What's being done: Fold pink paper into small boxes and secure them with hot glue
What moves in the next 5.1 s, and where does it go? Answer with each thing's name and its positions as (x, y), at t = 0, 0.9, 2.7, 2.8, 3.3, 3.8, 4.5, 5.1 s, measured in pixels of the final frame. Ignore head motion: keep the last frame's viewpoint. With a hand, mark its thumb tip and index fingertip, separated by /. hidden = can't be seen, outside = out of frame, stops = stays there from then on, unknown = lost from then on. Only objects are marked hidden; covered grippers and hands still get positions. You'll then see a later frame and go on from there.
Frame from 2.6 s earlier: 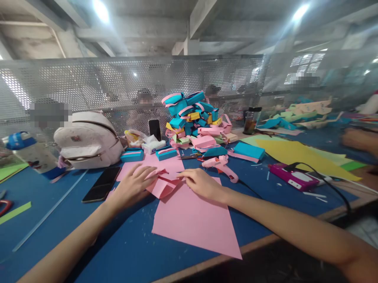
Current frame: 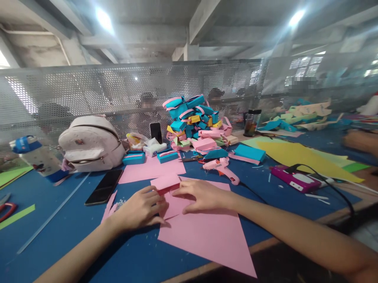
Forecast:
left hand: (167, 221)/(169, 208) (167, 209)/(181, 204) (169, 242)/(184, 212) (172, 248)/(184, 213) (142, 207)/(156, 197) (148, 205)/(160, 196) (142, 219)/(163, 205) (137, 237)/(162, 231)
right hand: (183, 213)/(172, 195) (186, 188)/(184, 190) unknown

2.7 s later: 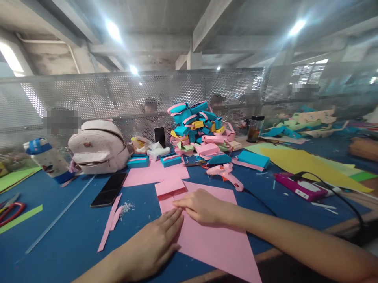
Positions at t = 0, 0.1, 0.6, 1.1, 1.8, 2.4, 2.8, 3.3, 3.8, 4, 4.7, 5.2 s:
folded pink paper box: (172, 197) (172, 198) (172, 199) (172, 199) (173, 200) (173, 200) (173, 198) (171, 172) (175, 199) (178, 209) (181, 212) (176, 217)
left hand: (174, 245)/(189, 216) (177, 251)/(189, 217) (148, 210)/(161, 201) (153, 208)/(165, 199) (148, 222)/(167, 209) (143, 239)/(167, 235) (163, 176)/(167, 180) (161, 171)/(166, 160) (161, 203)/(175, 181) (167, 225)/(176, 199) (161, 222)/(179, 213) (172, 220)/(166, 222)

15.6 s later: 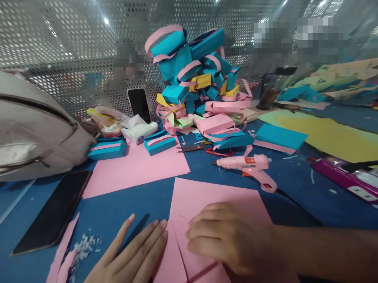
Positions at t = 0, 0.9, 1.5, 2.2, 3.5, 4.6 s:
folded pink paper box: (184, 258) outside outside (171, 275) outside outside
left hand: (148, 265)/(169, 239) (159, 245)/(153, 252) (137, 282)/(137, 278) (142, 267)/(145, 244) outside (168, 274)/(165, 259)
right hand: (203, 248)/(189, 251) (188, 235)/(176, 247) outside/(162, 247) (154, 279)/(171, 247) unknown

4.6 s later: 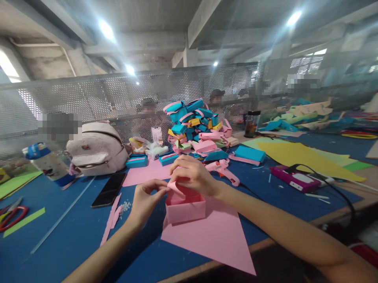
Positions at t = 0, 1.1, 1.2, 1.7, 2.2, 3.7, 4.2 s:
folded pink paper box: (184, 203) (181, 204) (181, 203) (181, 202) (180, 201) (178, 200) (174, 196)
left hand: (169, 187)/(169, 187) (166, 185)/(165, 187) (164, 184)/(164, 186) (155, 165)/(157, 162) (160, 154)/(157, 149) (165, 183)/(164, 180) (165, 185)/(164, 186)

